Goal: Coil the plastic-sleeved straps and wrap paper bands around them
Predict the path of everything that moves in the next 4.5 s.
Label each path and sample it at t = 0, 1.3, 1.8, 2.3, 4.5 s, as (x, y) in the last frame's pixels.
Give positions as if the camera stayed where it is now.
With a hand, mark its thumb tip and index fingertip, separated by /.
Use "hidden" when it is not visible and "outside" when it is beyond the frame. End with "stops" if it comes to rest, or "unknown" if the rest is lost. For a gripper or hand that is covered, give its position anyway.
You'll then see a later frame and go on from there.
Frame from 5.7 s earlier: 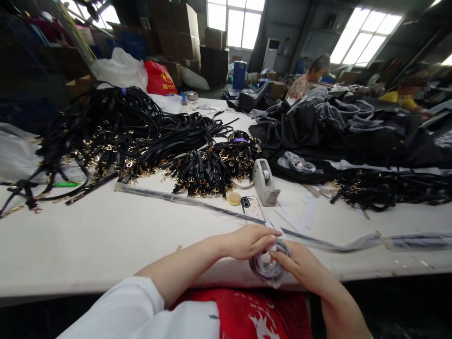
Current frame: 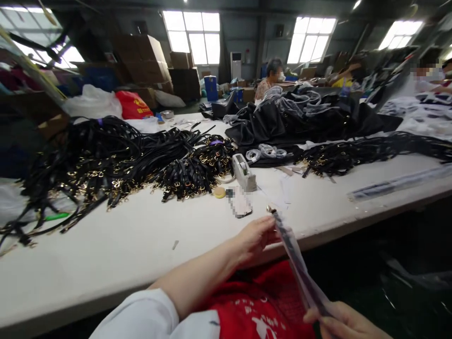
plastic-sleeved black strap: (302, 273) (297, 292) (320, 279) (330, 288) (322, 274)
left hand: (279, 220)/(284, 222) (267, 274)/(270, 275) unknown

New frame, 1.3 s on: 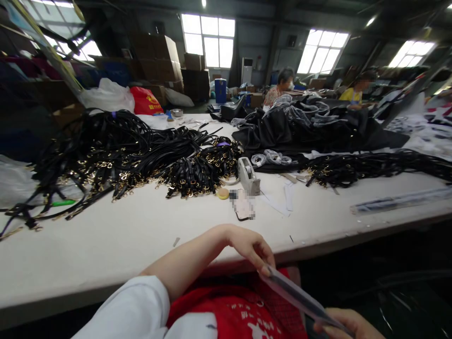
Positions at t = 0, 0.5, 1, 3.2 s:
plastic-sleeved black strap: (300, 299) (321, 290) (332, 300) (325, 284)

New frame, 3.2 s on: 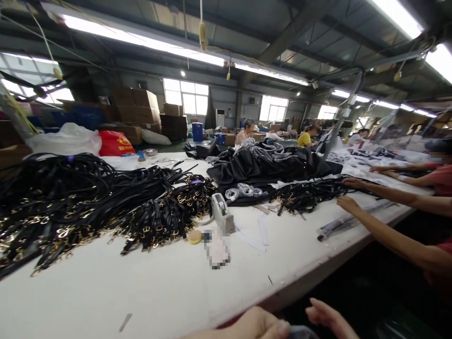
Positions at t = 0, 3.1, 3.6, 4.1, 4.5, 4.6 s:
plastic-sleeved black strap: (300, 332) outside (253, 312) outside outside outside
left hand: (288, 327)/outside (259, 305)/(257, 296) (249, 283)/(251, 287) outside/(262, 326) (249, 329)/(252, 330) outside

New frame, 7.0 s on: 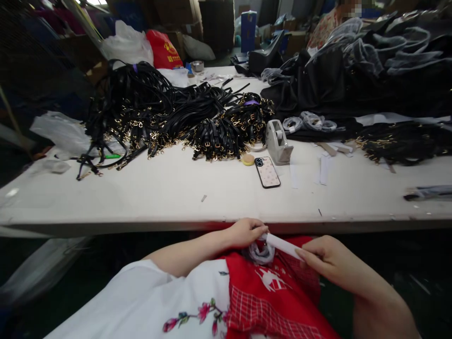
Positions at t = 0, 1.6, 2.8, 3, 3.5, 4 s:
plastic-sleeved black strap: (261, 250) (269, 241) (268, 231) (256, 214) (251, 210) (254, 216)
white paper band: (284, 246) (278, 232) (274, 218) (262, 206) (245, 207) (250, 213)
right hand: (293, 250)/(308, 274) (272, 227)/(267, 230) (283, 222)/(274, 221) (274, 220)/(263, 205) (282, 149)/(287, 146) (281, 154)/(282, 158)

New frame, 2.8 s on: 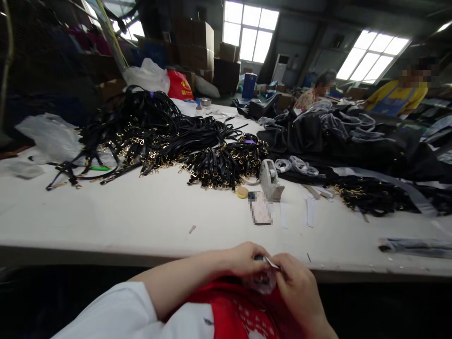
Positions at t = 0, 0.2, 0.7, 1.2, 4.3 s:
plastic-sleeved black strap: (261, 278) (251, 256) (246, 250) (249, 257) (267, 237)
white paper band: (270, 263) (262, 250) (245, 249) (248, 255) (270, 233)
left hand: (268, 270)/(273, 269) (264, 248)/(269, 245) (250, 248)/(254, 243) (253, 255)/(259, 250) (267, 235)/(267, 230)
right hand: (278, 268)/(268, 266) (269, 265)/(259, 246) (276, 187)/(280, 185) (275, 192)/(275, 195) unknown

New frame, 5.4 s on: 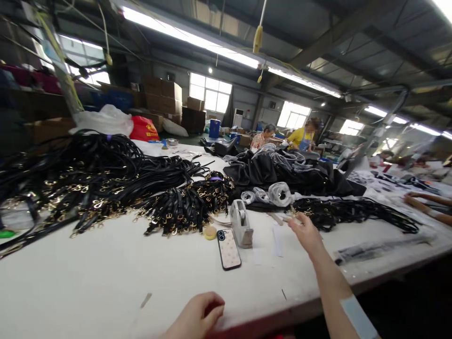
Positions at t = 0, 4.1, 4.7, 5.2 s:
bunch of plastic-sleeved straps: (385, 247) (374, 236) (310, 237) (207, 275)

